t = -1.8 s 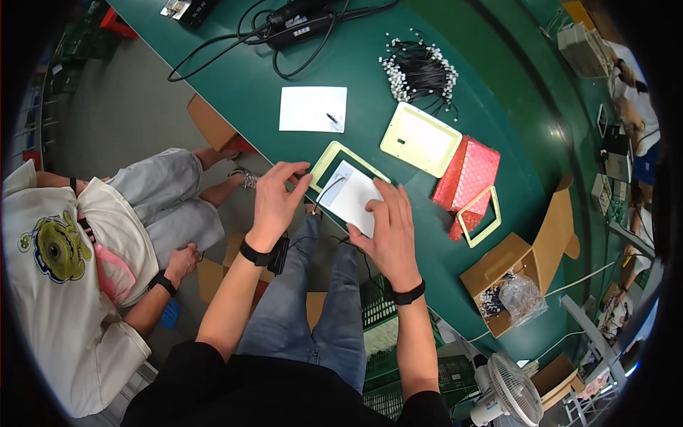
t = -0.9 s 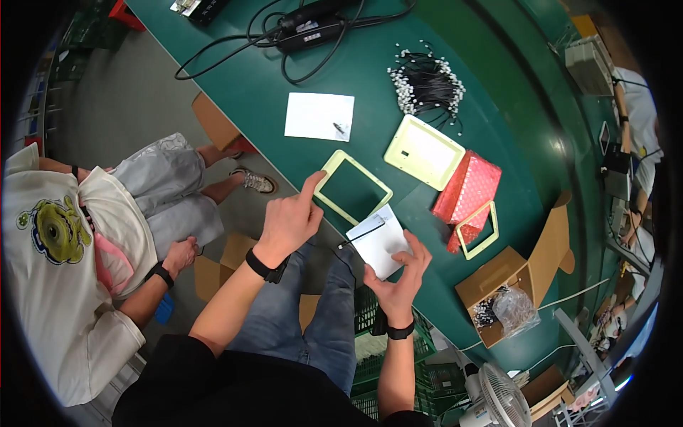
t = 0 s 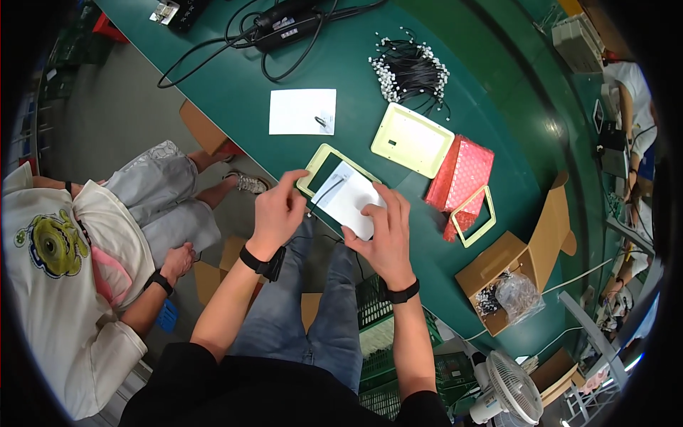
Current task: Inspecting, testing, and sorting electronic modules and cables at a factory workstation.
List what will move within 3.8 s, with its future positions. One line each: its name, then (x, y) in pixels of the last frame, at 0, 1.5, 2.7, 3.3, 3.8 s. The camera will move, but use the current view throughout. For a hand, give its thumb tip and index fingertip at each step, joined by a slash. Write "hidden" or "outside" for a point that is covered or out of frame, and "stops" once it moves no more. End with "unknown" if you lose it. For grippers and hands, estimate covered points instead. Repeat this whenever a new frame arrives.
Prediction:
white panel module with wire: (348, 199) (340, 175) stops
pale green back cover: (412, 140) (408, 137) (354, 229) (339, 207) (332, 198)
left hand: (301, 193)/(306, 174) (292, 171)/(292, 159) (306, 193)/(307, 178) (315, 181)/(328, 175) (327, 184)/(334, 178)
right hand: (351, 229)/(369, 214) (412, 167)/(440, 120) (348, 259)/(370, 198) (333, 238)/(371, 182) (324, 230)/(362, 173)

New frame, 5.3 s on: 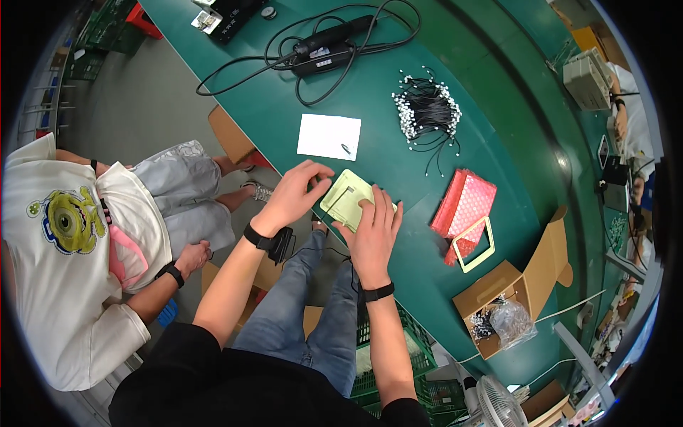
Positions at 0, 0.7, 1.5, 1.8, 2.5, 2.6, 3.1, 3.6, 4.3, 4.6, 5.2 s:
pale green back cover: (354, 203) (356, 202) (363, 196) (327, 203) (237, 108) (244, 108) stops
left hand: (325, 183)/(331, 174) (334, 192)/(330, 186) (281, 252)/(279, 244) (262, 337)/(265, 336) (317, 356)/(316, 352) (325, 359)/(322, 353) (289, 329)/(293, 327) (288, 328)/(295, 329) (238, 296)/(246, 287) (180, 283)/(185, 274) (136, 250)/(137, 251)
right hand: (344, 225)/(364, 203) (355, 230)/(372, 202) (359, 216)/(379, 193) (333, 214)/(344, 192) (254, 129)/(256, 91) (256, 172)/(243, 144) (392, 279)/(392, 276) (328, 269)/(332, 273) (191, 304)/(195, 300) (187, 317)/(185, 317) (179, 278)/(182, 274)

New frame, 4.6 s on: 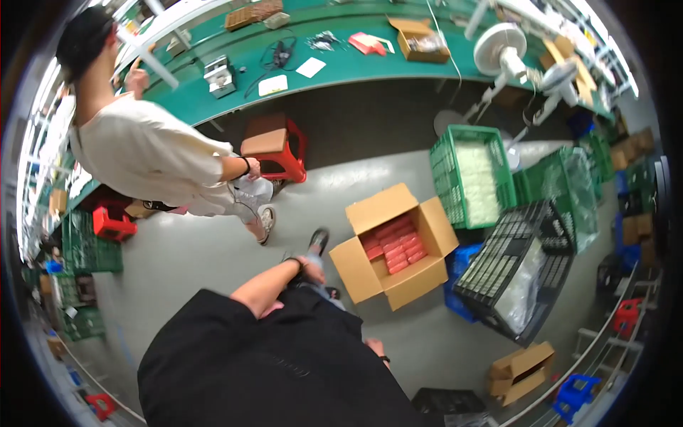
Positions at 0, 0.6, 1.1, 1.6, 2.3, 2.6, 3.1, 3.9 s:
silver and black screw feeder machine: (220, 76) (220, 76) (220, 76) (220, 76) (220, 76) (220, 76) (209, 89) (211, 80)
red stool with cardboard seat: (272, 145) (272, 145) (272, 145) (270, 157) (229, 162) stops
left hand: (320, 283)/(318, 282) (261, 357)/(263, 360) (255, 346)/(259, 345) (214, 315)/(218, 316) (201, 129)/(204, 127) (240, 89)/(244, 83) (236, 86)/(236, 84) (218, 82)/(204, 69)
right hand: (363, 337)/(362, 340) (317, 292)/(316, 290) (287, 229)/(290, 228) (282, 146)/(296, 150) (271, 105)/(270, 107) (280, 64)/(292, 60) (274, 75)/(291, 67) (264, 62)/(267, 62)

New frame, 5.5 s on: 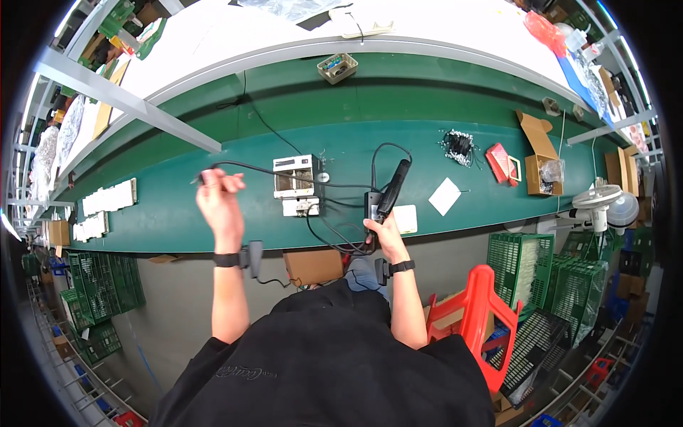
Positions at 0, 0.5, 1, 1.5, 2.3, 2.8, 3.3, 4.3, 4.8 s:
black electric screwdriver: (394, 188) (371, 195) (344, 209) (245, 224) (355, 179) (364, 176) stops
black power adapter with cord: (374, 207) (362, 219) (359, 246) (282, 254) (177, 282) (154, 307) (135, 317) (191, 255) (249, 281)
right hand: (364, 220)/(373, 206) (358, 234)/(363, 217) (347, 259)/(344, 241) (270, 282)/(265, 259) (352, 206)/(346, 204) (363, 184)/(362, 192) (330, 201)/(336, 190) (349, 338)/(321, 346) (287, 287)/(288, 292)

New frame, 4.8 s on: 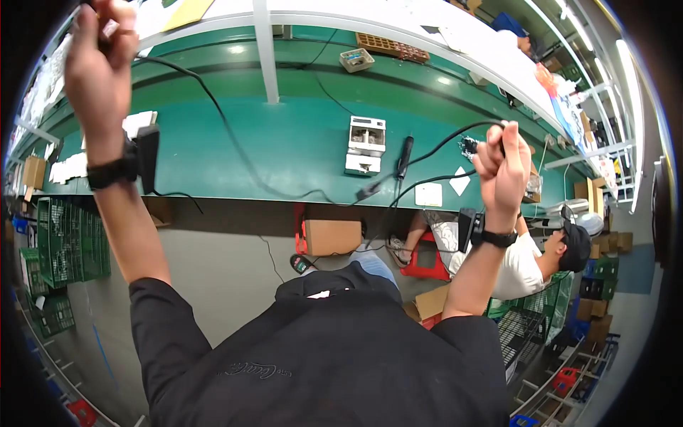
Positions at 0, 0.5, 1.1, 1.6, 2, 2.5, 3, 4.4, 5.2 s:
black power adapter with cord: (368, 191) (439, 164) (421, 167) (421, 167) (421, 167) (421, 167) (421, 167) (408, 172) (507, 138)
left hand: (93, 13)/outside (429, 15)/(434, 23) (378, 2)/(367, 9) outside outside outside outside (421, 96)/(423, 100) outside
right hand: (519, 127)/(501, 143) (484, 104)/(477, 113) (428, 75)/(420, 72) (377, 31)/(371, 30) (372, 13)/(364, 14) (369, 5)/(363, 7) (360, 1)/(355, 2) (408, 177)/(420, 174) (503, 146)/(518, 139)

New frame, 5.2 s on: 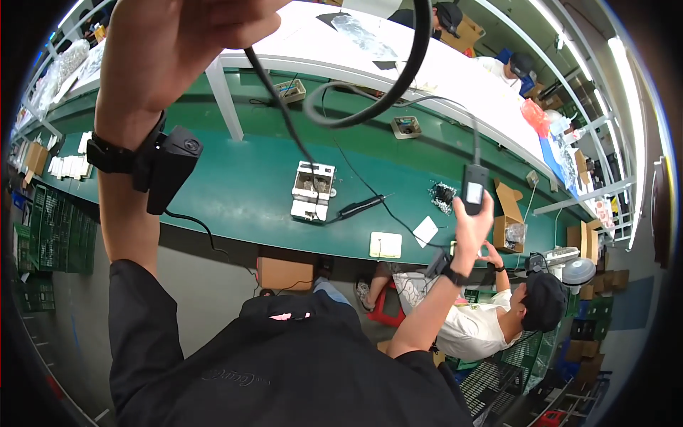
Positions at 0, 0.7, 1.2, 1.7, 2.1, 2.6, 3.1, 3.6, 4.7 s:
black electric screwdriver: (360, 207) (360, 207) (360, 207) (360, 207) (360, 207) (373, 191) (333, 212) (341, 234) (347, 203)
black power adapter with cord: (474, 190) hidden (517, 22) (517, 22) (517, 22) (517, 22) (532, 37) (519, 46) (514, 39)

